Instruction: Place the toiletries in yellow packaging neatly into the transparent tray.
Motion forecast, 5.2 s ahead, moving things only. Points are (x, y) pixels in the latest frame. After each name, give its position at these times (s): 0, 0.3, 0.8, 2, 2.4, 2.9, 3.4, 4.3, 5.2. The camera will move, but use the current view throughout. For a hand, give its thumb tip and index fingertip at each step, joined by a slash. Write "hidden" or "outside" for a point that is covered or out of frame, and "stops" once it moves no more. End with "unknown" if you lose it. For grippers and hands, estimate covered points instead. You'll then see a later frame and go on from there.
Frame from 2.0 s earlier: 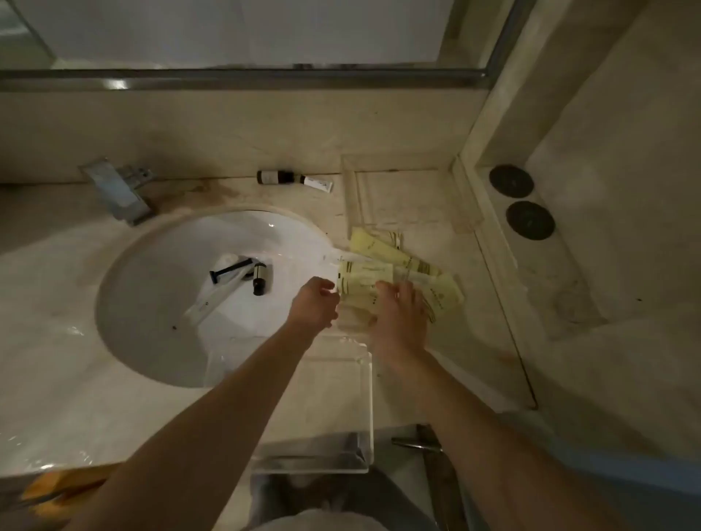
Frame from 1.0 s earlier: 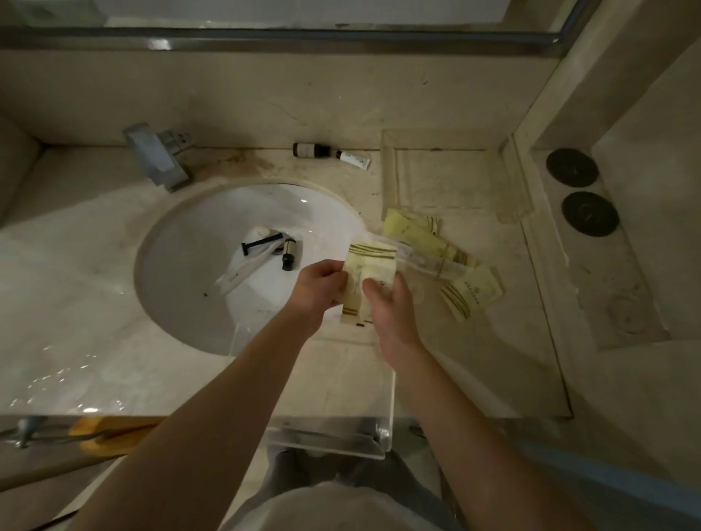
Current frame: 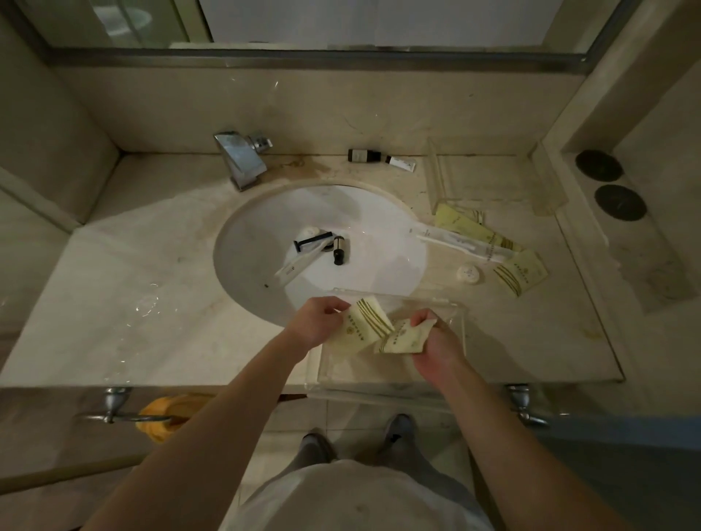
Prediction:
square yellow packet: (359, 326) (359, 338) (360, 319) (355, 362) (359, 372) (368, 377) (354, 374) stops
square yellow packet: (409, 336) (413, 332) (414, 341) (394, 357) (412, 371) (411, 380) (418, 378) stops
left hand: (336, 318)/(351, 312) (338, 321)/(354, 321) (344, 310)/(356, 306) (346, 338)/(367, 334) (347, 354)/(367, 332) (356, 374)/(374, 344) (395, 350)/(393, 321) (474, 225)/(474, 215) (455, 224)/(459, 217)
right hand: (409, 334)/(413, 326) (423, 325)/(420, 332) (420, 336)/(414, 323) (389, 336)/(386, 339) (405, 350)/(404, 355) (413, 364)/(404, 354) (410, 344)/(412, 331) (493, 281)/(498, 257) (527, 260)/(539, 246)

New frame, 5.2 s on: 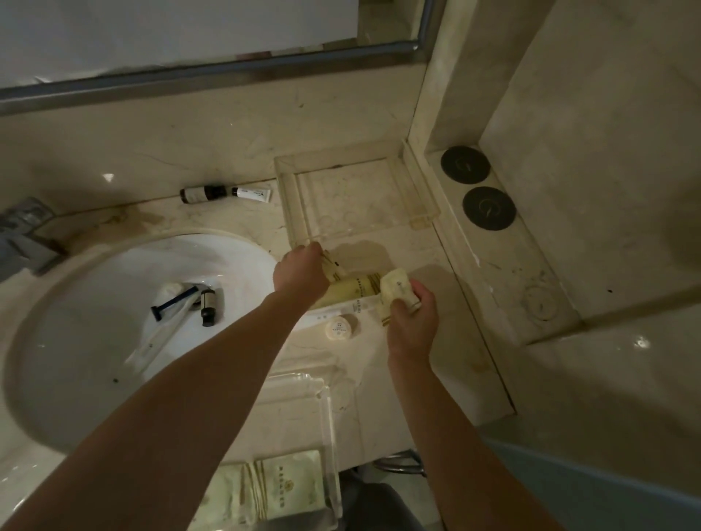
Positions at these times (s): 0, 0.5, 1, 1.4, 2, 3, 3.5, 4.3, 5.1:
square yellow packet: (330, 266) (249, 277) (183, 378) (188, 409) (196, 424) (215, 487) (219, 484) (215, 490) (215, 490)
square yellow packet: (398, 291) (335, 305) (224, 372) (230, 388) (274, 406) (287, 475) (280, 479) stops
left hand: (312, 271)/(319, 258) (227, 286)/(244, 269) (167, 395)/(198, 363) (176, 421)/(158, 405) (171, 422)/(159, 423) (177, 491)/(199, 457) (196, 513)/(215, 452) (218, 468)/(221, 429) (235, 335)/(238, 335)
right hand: (395, 304)/(407, 283) (325, 310)/(325, 305) (202, 364)/(196, 374) (208, 405)/(207, 363) (266, 399)/(265, 388) (291, 465)/(274, 457) (276, 517)/(270, 455) (242, 496)/(262, 436) (313, 319)/(309, 307)

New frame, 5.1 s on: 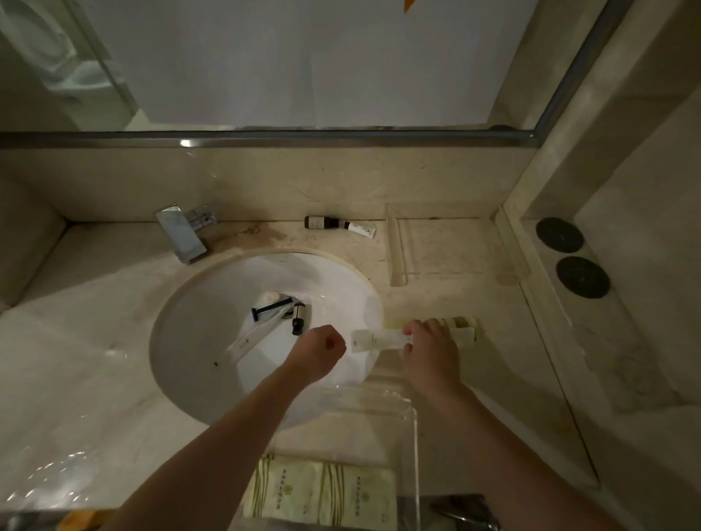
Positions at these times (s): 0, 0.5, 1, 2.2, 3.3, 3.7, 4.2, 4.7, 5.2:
long yellow packet: (451, 324) (451, 324) (412, 324) (366, 352) (308, 395) (317, 407) (332, 423) (334, 422) (326, 419)
long yellow packet: hidden hidden hidden (370, 351) (330, 435) (312, 440) (321, 447) stops
left hand: (341, 342)/(341, 344) (386, 314)/(389, 315) (399, 324)/(399, 322) (346, 366)/(349, 365) (279, 403)/(291, 395) (272, 401)/(291, 397) (296, 413)/(312, 395) (308, 431)/(309, 404) (295, 396)/(299, 397)
right hand: (408, 343)/(405, 332) (419, 334)/(419, 321) (414, 324)/(413, 316) (386, 329)/(396, 323) (365, 429)/(366, 421) (345, 443)/(345, 433) (369, 426)/(378, 400) (366, 429)/(364, 407) (369, 404)/(367, 404)

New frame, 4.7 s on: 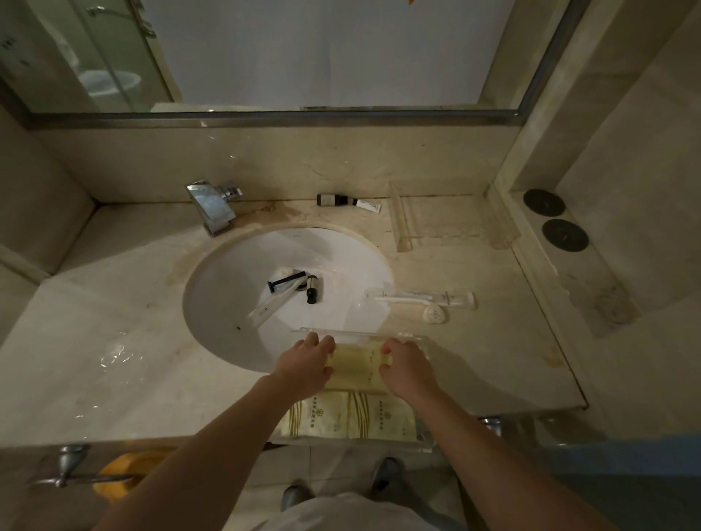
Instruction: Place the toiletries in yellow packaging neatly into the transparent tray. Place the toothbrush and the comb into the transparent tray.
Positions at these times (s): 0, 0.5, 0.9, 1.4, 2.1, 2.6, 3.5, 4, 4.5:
toothbrush in white wrapper: (274, 303) (274, 303) (274, 303) (274, 303) (289, 303) (299, 266) (301, 278) (306, 283) (333, 295)
comb in white wrapper: (419, 298) (419, 298) (419, 298) (419, 298) (377, 259) (359, 225) (358, 287) (369, 297) (376, 304)
left hand: (333, 367)/(332, 346) (321, 337)/(324, 339) (285, 302)/(287, 298) (274, 310)/(267, 306) (278, 322)/(272, 321) (296, 290)/(286, 280) (295, 278)/(288, 295) (297, 275)/(303, 293) (323, 325)/(310, 307)
right hand: (384, 364)/(381, 348) (386, 341)/(385, 342) (390, 311)/(388, 306) (389, 314)/(383, 298) (374, 272)/(367, 267) (387, 231)/(384, 223) (392, 274)/(392, 272) (408, 279)/(410, 278) (416, 290)/(410, 276)

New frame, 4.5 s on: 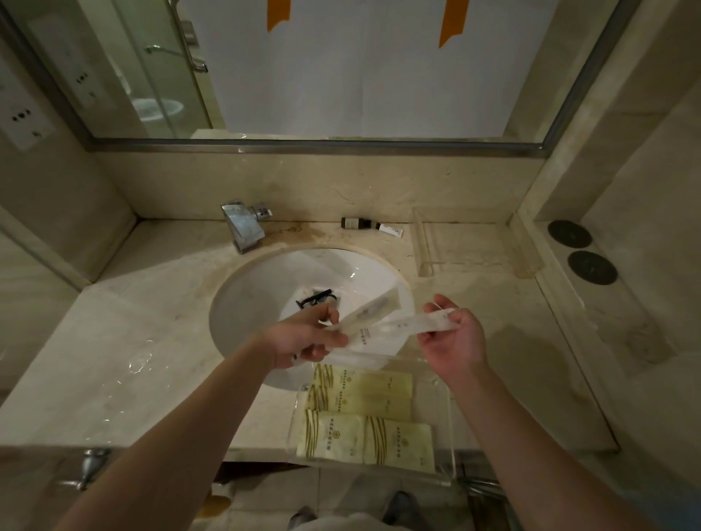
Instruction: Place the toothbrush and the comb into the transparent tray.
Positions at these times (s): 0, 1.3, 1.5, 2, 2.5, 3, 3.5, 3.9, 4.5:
toothbrush in white wrapper: (356, 315) (348, 334) (353, 333) (383, 332) (353, 375) (352, 381) (354, 375) (365, 379) (365, 379)
comb in white wrapper: (400, 326) (363, 405) stops
left hand: (346, 345)/(333, 326) (331, 356)/(341, 335) (333, 364)/(342, 340) (375, 383)/(364, 369) (326, 367)/(333, 365) (331, 397)/(330, 376) (330, 397)/(332, 375) (336, 349)/(337, 331) (336, 339)/(333, 343)
right hand: (438, 315)/(433, 301) (411, 395)/(416, 390) (408, 379)/(417, 369) (381, 327)/(376, 329) (369, 370)/(371, 371) (368, 398)/(371, 383) (365, 401)/(377, 388) (378, 374)/(379, 367) (386, 348)/(386, 349)

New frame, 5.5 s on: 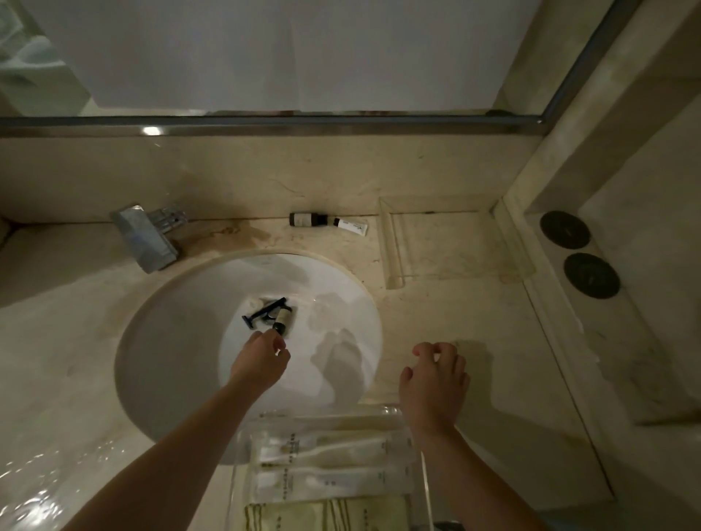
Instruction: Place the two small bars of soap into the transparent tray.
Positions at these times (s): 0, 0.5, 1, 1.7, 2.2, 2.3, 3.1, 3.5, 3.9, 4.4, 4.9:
small round white soap: hidden hidden (321, 330) (317, 339) (328, 352) (331, 363) (373, 451) (395, 459) (401, 454) (412, 459) (407, 459)
small round white soap: (254, 305) (254, 305) (254, 303) (255, 300) (294, 329) (295, 340) (314, 457) (360, 461) (382, 470) (392, 481) (398, 482)
left hand: (282, 349)/(281, 346) (270, 332)/(270, 332) (260, 312)/(266, 297) (265, 304)/(259, 299) (295, 353)/(304, 314) (296, 369)/(307, 328) (325, 488)/(327, 438) (369, 484)/(372, 436) (385, 492)/(388, 450) (394, 499)/(395, 456) (406, 511)/(393, 467)
right hand: (407, 382)/(412, 362) (373, 351)/(376, 335) (328, 321)/(322, 320) (321, 325)/(317, 326) (316, 357)/(323, 334) (318, 371)/(331, 340) (366, 454)/(369, 418) (390, 463)/(388, 423) (399, 464)/(395, 429) (414, 463)/(395, 415) (414, 454)/(398, 423)

